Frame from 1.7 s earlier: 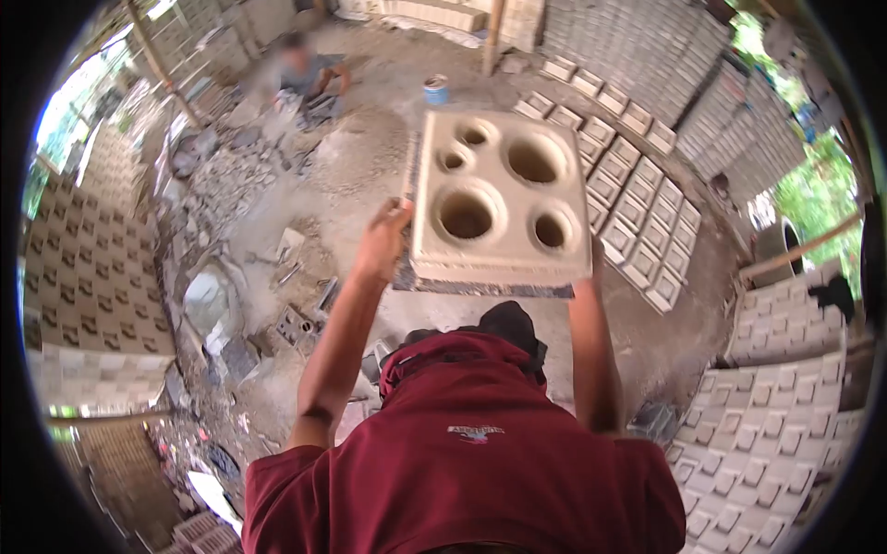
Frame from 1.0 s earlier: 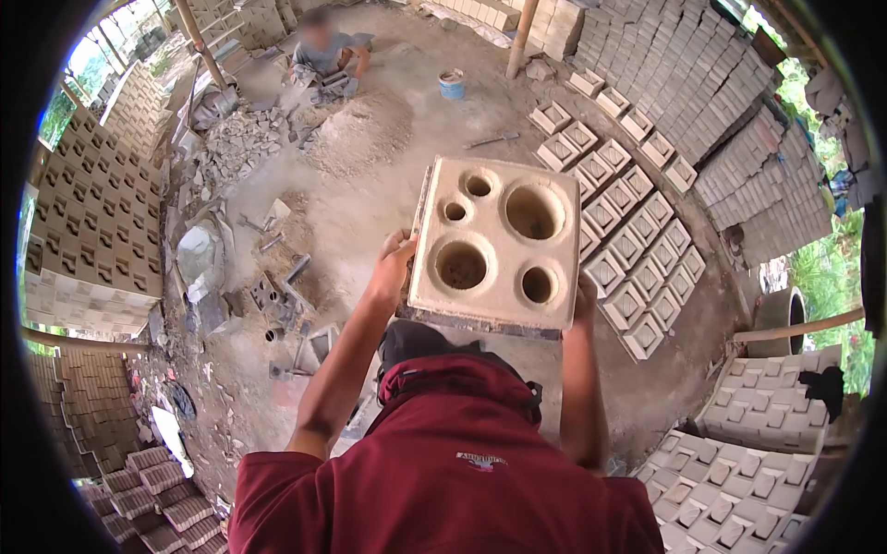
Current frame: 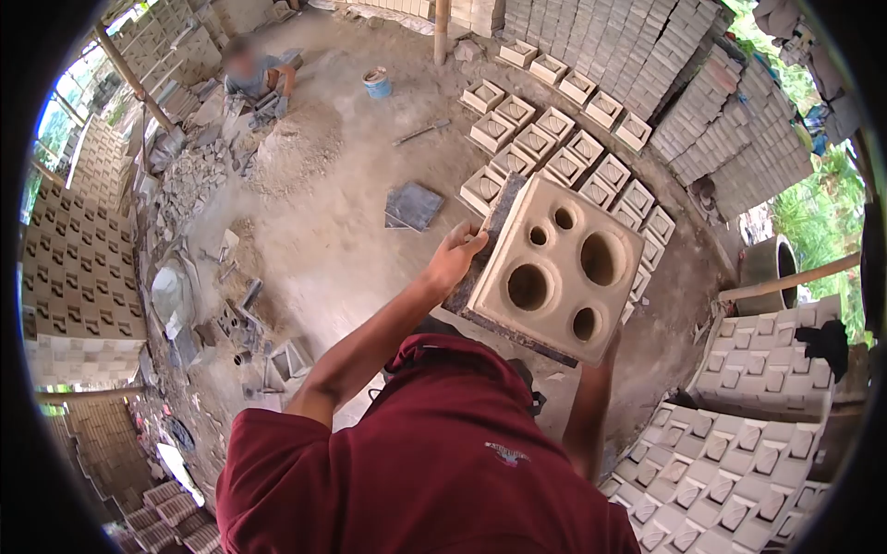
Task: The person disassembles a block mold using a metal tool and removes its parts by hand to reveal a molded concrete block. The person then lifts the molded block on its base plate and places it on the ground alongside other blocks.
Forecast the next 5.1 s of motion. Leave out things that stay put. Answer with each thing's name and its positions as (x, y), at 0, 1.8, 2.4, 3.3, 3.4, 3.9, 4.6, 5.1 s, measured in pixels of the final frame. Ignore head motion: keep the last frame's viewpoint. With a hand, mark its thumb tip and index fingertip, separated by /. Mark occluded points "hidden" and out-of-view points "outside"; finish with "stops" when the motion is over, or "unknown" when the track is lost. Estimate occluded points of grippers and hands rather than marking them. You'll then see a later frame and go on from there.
five-holed concrete block on base plate: (560, 269) (527, 319) (528, 298) stops
left hand: (487, 233)/(489, 235) (507, 306)/(506, 306) (511, 287)/(508, 285) (510, 278)/(513, 284) (510, 278)/(513, 285) (501, 290)/(498, 293) (503, 302)/(498, 299) (503, 305)/(497, 300)
right hand: (605, 307)/(597, 296) (541, 323)/(539, 320) (542, 312)/(540, 311) (545, 313)/(543, 311) stops

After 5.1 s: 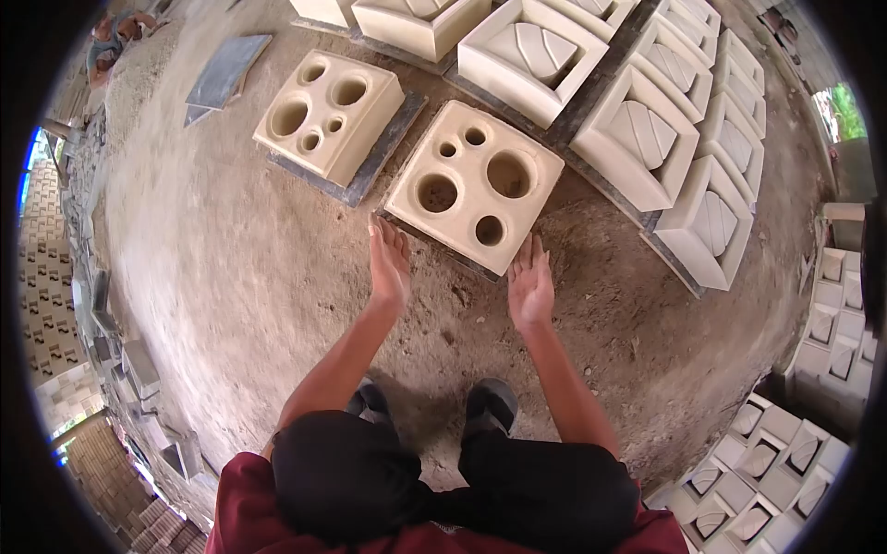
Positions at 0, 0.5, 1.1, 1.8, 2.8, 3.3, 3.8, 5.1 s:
left hand: (373, 227)/(374, 215) (366, 294)/(366, 287) unknown
right hand: (546, 255)/(535, 237) (576, 287)/(580, 288) unknown

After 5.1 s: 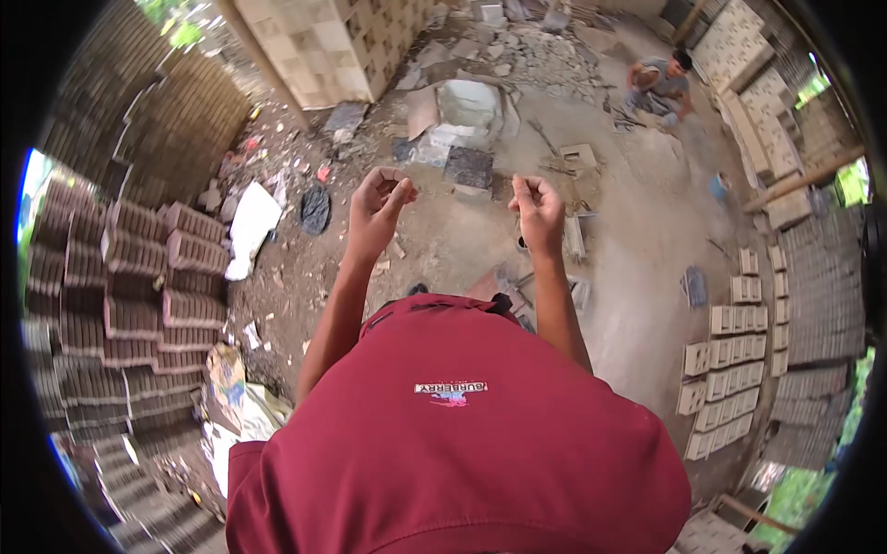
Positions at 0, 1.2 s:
left hand: (407, 182)/(406, 181) (589, 54)/(588, 58)
right hand: (516, 178)/(514, 187) (642, 153)/(638, 163)

